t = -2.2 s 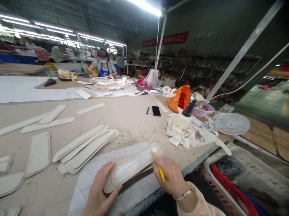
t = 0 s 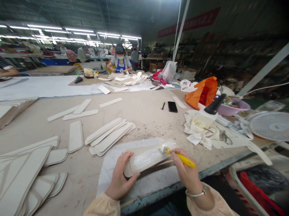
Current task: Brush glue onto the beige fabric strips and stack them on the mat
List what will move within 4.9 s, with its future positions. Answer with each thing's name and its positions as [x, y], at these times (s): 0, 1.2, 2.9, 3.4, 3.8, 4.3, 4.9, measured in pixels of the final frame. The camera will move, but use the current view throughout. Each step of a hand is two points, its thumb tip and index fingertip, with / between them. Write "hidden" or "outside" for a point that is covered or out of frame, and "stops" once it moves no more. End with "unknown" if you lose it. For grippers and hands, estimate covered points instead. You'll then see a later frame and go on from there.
yellow glue brush: [178, 156] [172, 168] [204, 152] [208, 151] [202, 145] [195, 145] [184, 145]
narrow cream fabric strip: [103, 130] [103, 130] [109, 127] [108, 121] [158, 152] [162, 153] [155, 155]
left hand: [135, 171]/[131, 155] [135, 170]/[131, 154] [103, 131]/[102, 129] [99, 129]/[99, 131] [141, 149]/[140, 153] [140, 154]/[137, 146] [135, 157]/[132, 152]
right hand: [173, 154]/[169, 155] [168, 167]/[164, 166] [201, 148]/[197, 146] [203, 149]/[201, 144] [197, 149]/[198, 147] [185, 144]/[191, 145] [176, 145]/[180, 145]

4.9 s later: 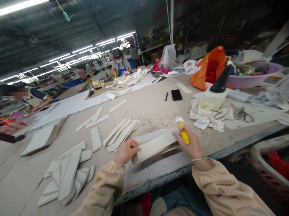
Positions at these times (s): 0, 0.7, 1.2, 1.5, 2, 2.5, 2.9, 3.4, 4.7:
yellow glue brush: [183, 132] [184, 129] [188, 127] [186, 127] [184, 128] [188, 127] [211, 124] [213, 134] [217, 135]
wide beige backing strip: [156, 151] hidden hidden hidden hidden [161, 144] [180, 164] [193, 160] [201, 173]
narrow cream fabric strip: [156, 145] [157, 145] [159, 144] [159, 144] [165, 142] [168, 143] [200, 168] [220, 167] [225, 182]
left hand: [140, 148]/[137, 145] [140, 148]/[139, 148] [140, 146]/[140, 142] [153, 142]/[153, 135] [158, 145]/[158, 139] [160, 145]/[160, 134] [176, 151]/[171, 153] [190, 160]/[189, 155] [217, 198]/[214, 196]
right hand: [175, 133]/[180, 132] [178, 132]/[180, 129] [178, 132]/[184, 129] [176, 132]/[182, 129] [177, 132]/[180, 130] [178, 132]/[185, 131] [197, 127]/[208, 126] [201, 138]/[212, 137] [203, 138]/[213, 137]

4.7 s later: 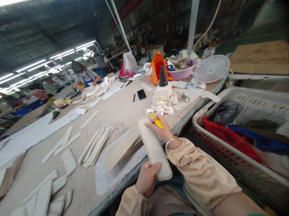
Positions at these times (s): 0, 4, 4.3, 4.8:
yellow glue brush: [155, 119] [147, 120] [143, 126] [141, 128]
narrow cream fabric strip: [154, 149] [24, 205] stops
left hand: [162, 162]/[165, 162] [113, 166]/[105, 153] [114, 164]/[106, 152] [119, 168]/[105, 151]
right hand: [148, 124]/[155, 122] [143, 122]/[145, 121] [139, 128]/[141, 126] [137, 131]/[139, 129]

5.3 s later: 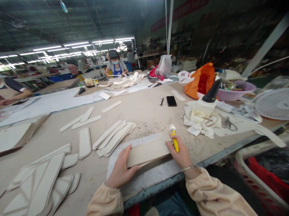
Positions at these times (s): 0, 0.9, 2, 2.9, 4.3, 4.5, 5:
yellow glue brush: [174, 139] [178, 141] [163, 148] [156, 154] [149, 162] [170, 144] [157, 166]
wide beige backing strip: [148, 152] [142, 152] stops
left hand: [137, 166]/[129, 145] [131, 169]/[122, 150] [134, 169]/[122, 150] [135, 170]/[123, 151] [135, 168]/[125, 151] stops
right hand: [168, 143]/[171, 139] [174, 141]/[171, 137] [161, 147]/[159, 147] [156, 154]/[153, 156] [148, 161]/[145, 164] [169, 144]/[166, 147] [158, 164]/[153, 165]

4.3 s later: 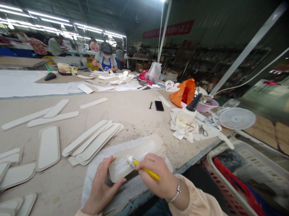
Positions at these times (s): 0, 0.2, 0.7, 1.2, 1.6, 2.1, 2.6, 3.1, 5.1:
yellow glue brush: [144, 169] [164, 149] [153, 173] [150, 164] [154, 159] [146, 166] [140, 168] [160, 152] hidden
narrow cream fabric strip: [85, 137] [85, 137] [85, 137] [85, 137] [85, 137] [85, 137] [85, 137] [85, 137] [91, 132]
left hand: [123, 176]/[112, 157] [123, 176]/[113, 157] [123, 176]/[112, 157] [123, 176]/[112, 158] [124, 176]/[112, 157] [125, 180]/[109, 156] [125, 179]/[108, 156] [123, 176]/[110, 156] [82, 141]/[79, 138]
right hand: [143, 168]/[139, 171] [163, 148]/[160, 151] [154, 171]/[149, 173] [149, 166]/[145, 166] [152, 161]/[147, 161] [144, 166]/[141, 168] [139, 167]/[135, 170] [157, 152]/[154, 153] unknown

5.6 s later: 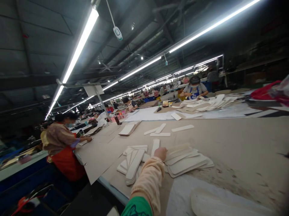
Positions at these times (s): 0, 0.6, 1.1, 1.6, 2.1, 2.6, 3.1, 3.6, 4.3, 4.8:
wide beige backing strip: [224, 207] [224, 207] [224, 207] [224, 207] [224, 207] [224, 207] outside [242, 206] [268, 212] outside
narrow cream fabric strip: [177, 150] outside outside [240, 215] [239, 215] [237, 214] outside [240, 204] [261, 205] outside
left hand: [170, 152]/[169, 149] [212, 206]/outside outside/[204, 215] [201, 195]/[192, 182] [195, 189]/[190, 185] [198, 200]/[190, 192] [202, 200]/[193, 193] [206, 174]/[199, 169] [214, 155]/[210, 151] [212, 178]/[211, 168]

